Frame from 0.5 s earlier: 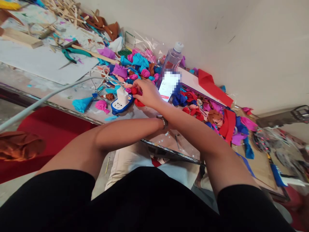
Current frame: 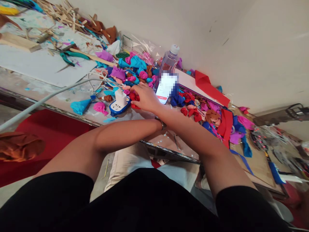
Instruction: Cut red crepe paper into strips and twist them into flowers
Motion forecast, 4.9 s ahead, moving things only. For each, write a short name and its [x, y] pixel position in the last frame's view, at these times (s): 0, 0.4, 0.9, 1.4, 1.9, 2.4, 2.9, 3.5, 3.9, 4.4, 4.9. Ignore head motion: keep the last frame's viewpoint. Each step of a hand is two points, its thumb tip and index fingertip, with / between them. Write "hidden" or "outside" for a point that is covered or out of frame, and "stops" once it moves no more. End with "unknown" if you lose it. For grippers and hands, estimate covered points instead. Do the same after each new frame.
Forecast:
wide red crepe paper sheet: [209, 88] [209, 88] [209, 88] [212, 87] [208, 90] [217, 134] [225, 149] [215, 147] [212, 149] [212, 156] [199, 151]
right hand: [131, 102]/[129, 91] [156, 92]/[155, 86] [216, 105]/[213, 105] [196, 92]/[198, 92] [212, 92]/[209, 89] [205, 126]/[209, 109] [196, 146]/[202, 130] [198, 147]/[194, 141] [195, 150]/[194, 150] [197, 151]/[196, 151] [208, 147]/[204, 148]

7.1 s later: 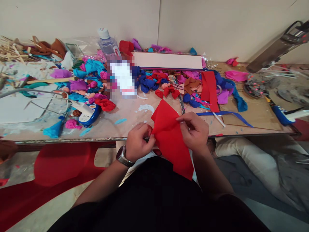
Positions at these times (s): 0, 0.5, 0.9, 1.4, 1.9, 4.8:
wide red crepe paper sheet: [170, 137] [165, 139] [163, 141] [163, 144] [167, 136] [164, 88]
left hand: [153, 135]/[149, 136] [153, 129]/[153, 122] [149, 133]/[157, 137] [148, 132]/[164, 122] [147, 133]/[150, 108] [156, 106]/[154, 99]
right hand: [182, 122]/[176, 122] [174, 130]/[164, 130] [173, 135]/[160, 129] [169, 129]/[168, 128] [179, 124]/[181, 123] [168, 55]/[168, 45]

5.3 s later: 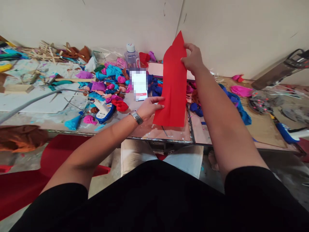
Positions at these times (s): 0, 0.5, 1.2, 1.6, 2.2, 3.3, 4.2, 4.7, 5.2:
wide red crepe paper sheet: [173, 85] [170, 92] [178, 89] stops
small pink-handled scissors: hidden hidden hidden [196, 92] [184, 139] [181, 133] stops
left hand: [164, 107]/[165, 99] [162, 108]/[162, 98] [166, 119]/[167, 112] [165, 117]/[171, 107] [174, 115]/[174, 102] [173, 117]/[173, 106] stops

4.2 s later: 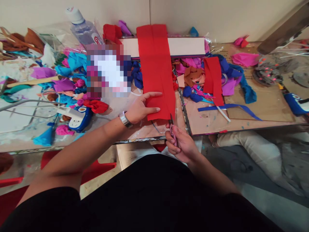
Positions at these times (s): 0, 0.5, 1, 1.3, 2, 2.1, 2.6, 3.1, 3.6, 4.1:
wide red crepe paper sheet: [156, 72] [156, 72] [156, 72] [156, 72] [156, 72] [156, 72] [161, 75] [160, 76] [162, 79] [164, 80]
left hand: [161, 111]/[161, 95] [161, 110]/[161, 95] [161, 110]/[161, 95] [161, 110]/[160, 95] [161, 110]/[160, 95] [161, 110]/[160, 95] [162, 125]/[160, 112] [163, 132]/[163, 120] [164, 135]/[165, 125] [163, 136]/[165, 125]
right hand: [170, 124]/[168, 128] [171, 125]/[167, 128] [170, 124]/[167, 129] [171, 124]/[168, 129] [170, 125]/[169, 129] [171, 125]/[169, 129] [173, 129]/[168, 132] [171, 131]/[166, 136] [173, 128]/[168, 135] [172, 128]/[169, 135]

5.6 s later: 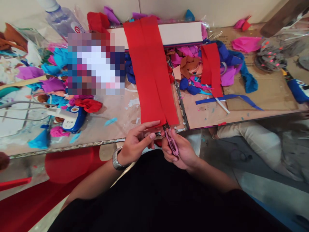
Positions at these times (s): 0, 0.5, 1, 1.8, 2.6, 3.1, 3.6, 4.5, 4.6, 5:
wide red crepe paper sheet: [151, 72] [151, 74] [151, 75] [152, 76] [152, 76] [151, 76] [150, 79] [150, 81] stops
small pink-handled scissors: [170, 137] [171, 129] [171, 128] [171, 127] [171, 126] [171, 127] [171, 125] [169, 121] [169, 120] [168, 117]
left hand: [155, 134]/[159, 123] [157, 139]/[162, 127] [152, 133]/[154, 118] [156, 127]/[153, 112] [156, 128]/[154, 112] [154, 127]/[153, 112] [155, 133]/[155, 115] [155, 135]/[156, 117] stops
right hand: [171, 126]/[162, 136] [171, 122]/[173, 145] [171, 122]/[173, 143] [172, 120]/[173, 143] [172, 119]/[173, 142] [172, 121]/[173, 144] [171, 119]/[169, 137] [170, 120]/[169, 132] stops

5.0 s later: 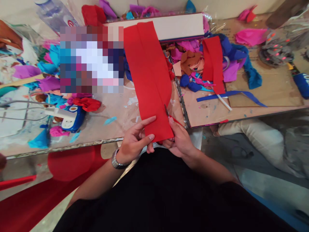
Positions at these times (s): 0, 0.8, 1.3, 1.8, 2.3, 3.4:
wide red crepe paper sheet: [149, 80] [150, 82] [150, 84] [150, 85] [153, 95] [153, 102]
left hand: [156, 136]/[156, 117] [156, 138]/[156, 120] [156, 144]/[157, 124] [153, 143]/[155, 122] [156, 127]/[158, 108] [157, 135]/[157, 114]
right hand: [170, 117]/[168, 130] [168, 115]/[164, 125] [168, 110]/[168, 129] [167, 112]/[166, 125] unknown

